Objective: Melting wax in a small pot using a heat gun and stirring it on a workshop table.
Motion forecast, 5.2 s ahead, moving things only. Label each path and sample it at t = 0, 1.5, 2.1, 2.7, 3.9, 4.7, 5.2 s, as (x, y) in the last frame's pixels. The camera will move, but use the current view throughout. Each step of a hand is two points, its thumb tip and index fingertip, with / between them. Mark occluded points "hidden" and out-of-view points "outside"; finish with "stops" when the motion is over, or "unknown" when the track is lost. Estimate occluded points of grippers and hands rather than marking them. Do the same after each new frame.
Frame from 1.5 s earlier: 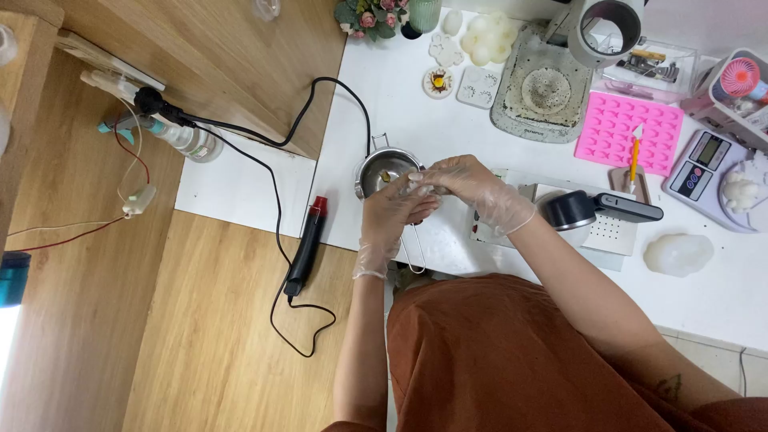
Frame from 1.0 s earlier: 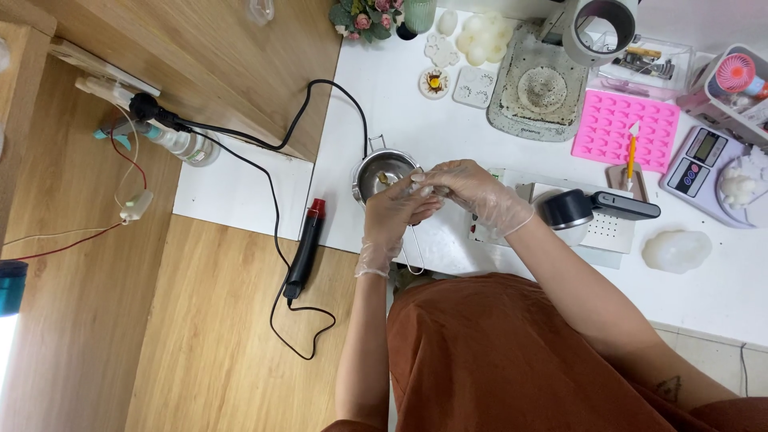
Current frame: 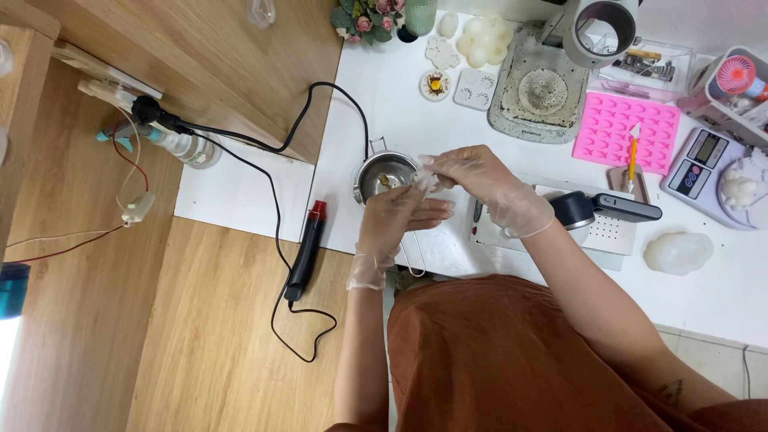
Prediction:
small white wax piece: (425, 179) (594, 188) (743, 237) outside stops
left hand: (425, 181)/(436, 191) (605, 194)/(603, 184) outside/(753, 219) (735, 247)/(711, 225) (727, 245)/(706, 225) (629, 291)/(616, 274) (560, 276)/(558, 231)
right hand: (425, 163)/(426, 174) (624, 182)/(614, 176) outside/(752, 237) outside outside (618, 223)/(618, 175) (612, 215)/(625, 200)

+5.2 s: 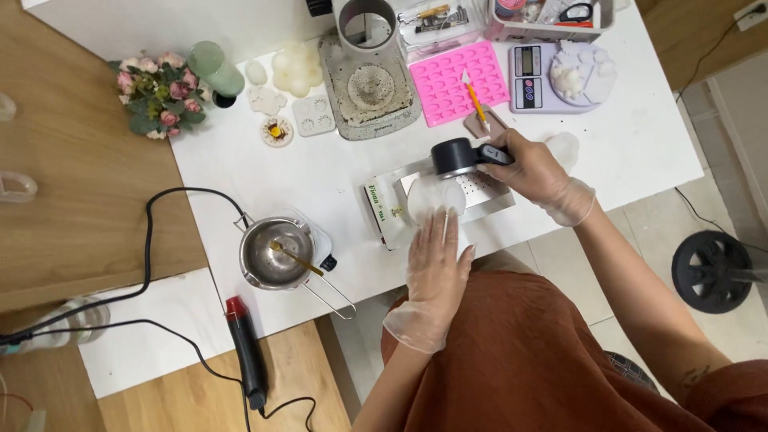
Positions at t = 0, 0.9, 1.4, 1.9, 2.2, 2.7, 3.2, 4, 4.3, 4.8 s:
black handheld fan: (472, 156) (572, 130) (502, 156) (488, 167) (485, 170) (486, 178) (486, 183) (492, 178) (501, 163) (559, 140)
translucent white silicone mold: (434, 199) (433, 186) (425, 186) (424, 189) (426, 190) (426, 192) (425, 196) (421, 193) (424, 190) (443, 192)
left hand: (473, 248)/(450, 210) (484, 224)/(466, 179) (482, 217)/(458, 182) (483, 219)/(459, 187) (487, 222)/(463, 185) (480, 220)/(460, 190) (465, 216)/(455, 185) (473, 222)/(445, 193) (476, 220)/(445, 190) (471, 213)/(432, 187)
right hand: (488, 170)/(492, 150) (560, 147)/(567, 128) (508, 175)/(506, 135) (493, 184)/(493, 149) (493, 182)/(496, 151) (492, 190)/(493, 158) (491, 197)/(495, 168) (485, 199)/(492, 168) (493, 190)/(490, 157) (537, 169)/(531, 149)

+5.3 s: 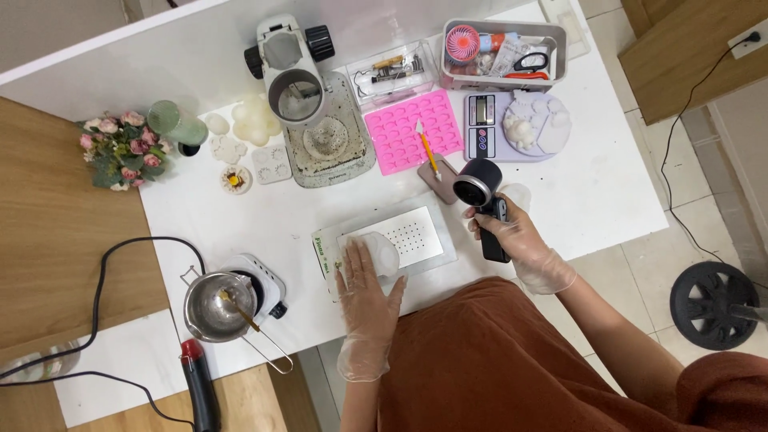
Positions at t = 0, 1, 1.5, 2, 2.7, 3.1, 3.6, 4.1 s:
black handheld fan: (485, 204) (476, 211) (470, 216) (456, 226) (408, 357) stops
translucent white silicone mold: (376, 254) (370, 243) (368, 253) (378, 259) (324, 254) (336, 263) (351, 266) (335, 265)
flat white wax piece: hidden hidden hidden hidden hidden (368, 204) (385, 209) (374, 203)
left hand: (405, 275)/(359, 243) (385, 266)/(341, 215) (380, 259)/(355, 236) (378, 258)/(366, 246) (314, 255)/(305, 231) (332, 272)/(313, 238) (354, 276)/(330, 237) (342, 259)/(316, 223)
right hand: (479, 216)/(474, 203) (476, 209)/(470, 197) (466, 214)/(470, 206) (457, 227)/(467, 228) (444, 199)/(437, 173) (361, 206)/(355, 213) (373, 203)/(364, 213) (358, 252)/(341, 215)

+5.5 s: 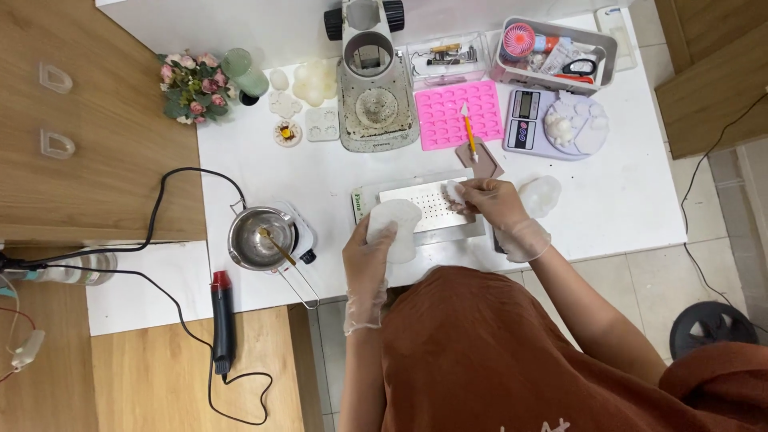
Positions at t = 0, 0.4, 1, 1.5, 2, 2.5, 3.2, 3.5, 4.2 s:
black and red heat gun: (223, 323) (223, 323) (223, 323) (223, 323) (223, 323) (223, 323) (223, 323) (223, 323) (241, 310)
small gold spoon: (277, 246) (277, 246) (277, 246) (277, 246) (277, 246) (277, 246) (296, 221) stops
translucent white silicone mold: (395, 228) (386, 241) (377, 247) (418, 209) (425, 201) stops
left hand: (395, 224)/(378, 211) (377, 235)/(370, 227) (350, 236)/(357, 231) (413, 198)/(412, 187) (410, 191)/(401, 175) (416, 205)/(406, 184) (297, 300)/(300, 294) (278, 293)/(291, 285) (278, 374)/(285, 360)
right hand: (461, 189)/(458, 190) (465, 185)/(463, 189) (465, 188)/(466, 187) (474, 193)/(477, 187) (481, 184)/(486, 162) (461, 169)/(462, 137) (303, 242)/(329, 242) (310, 233)/(328, 240) (247, 324)/(230, 323)

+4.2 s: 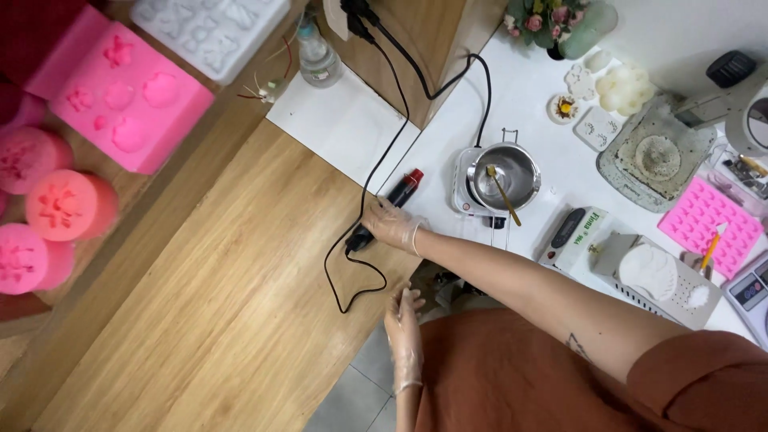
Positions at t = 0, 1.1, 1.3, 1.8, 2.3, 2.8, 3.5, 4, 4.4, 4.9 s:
black and red heat gun: (386, 209) (541, 163) (565, 165) (609, 123) (580, 111) (606, 112) (660, 190) (644, 183) (622, 171) (605, 175)
left hand: (406, 293)/(407, 284) (528, 245)/(517, 226) (625, 293)/(610, 240) (434, 85)/(487, 72) (478, 125)/(478, 127) (546, 205)/(529, 131) (695, 330)/(735, 319) (704, 311)/(736, 296) (732, 303)/(752, 283) (674, 274)/(694, 250)
right hand: (382, 224)/(366, 209) (553, 186)/(529, 181) (570, 197)/(562, 164) (590, 167)/(594, 139) (558, 127)/(579, 106) (579, 134)/(602, 109) (710, 174)/(686, 184) (689, 166)/(669, 176) (668, 150)/(655, 167) (646, 151)/(635, 169)

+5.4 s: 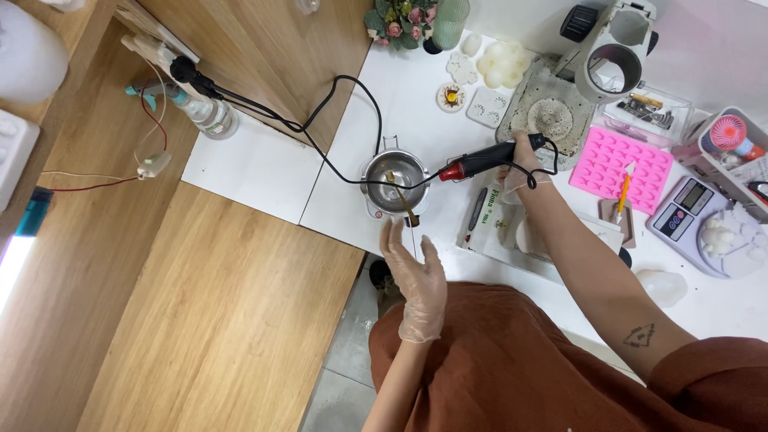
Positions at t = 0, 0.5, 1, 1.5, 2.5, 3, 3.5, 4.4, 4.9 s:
left hand: (425, 239)/(398, 217) (405, 238)/(423, 238) (401, 233)/(425, 245) stops

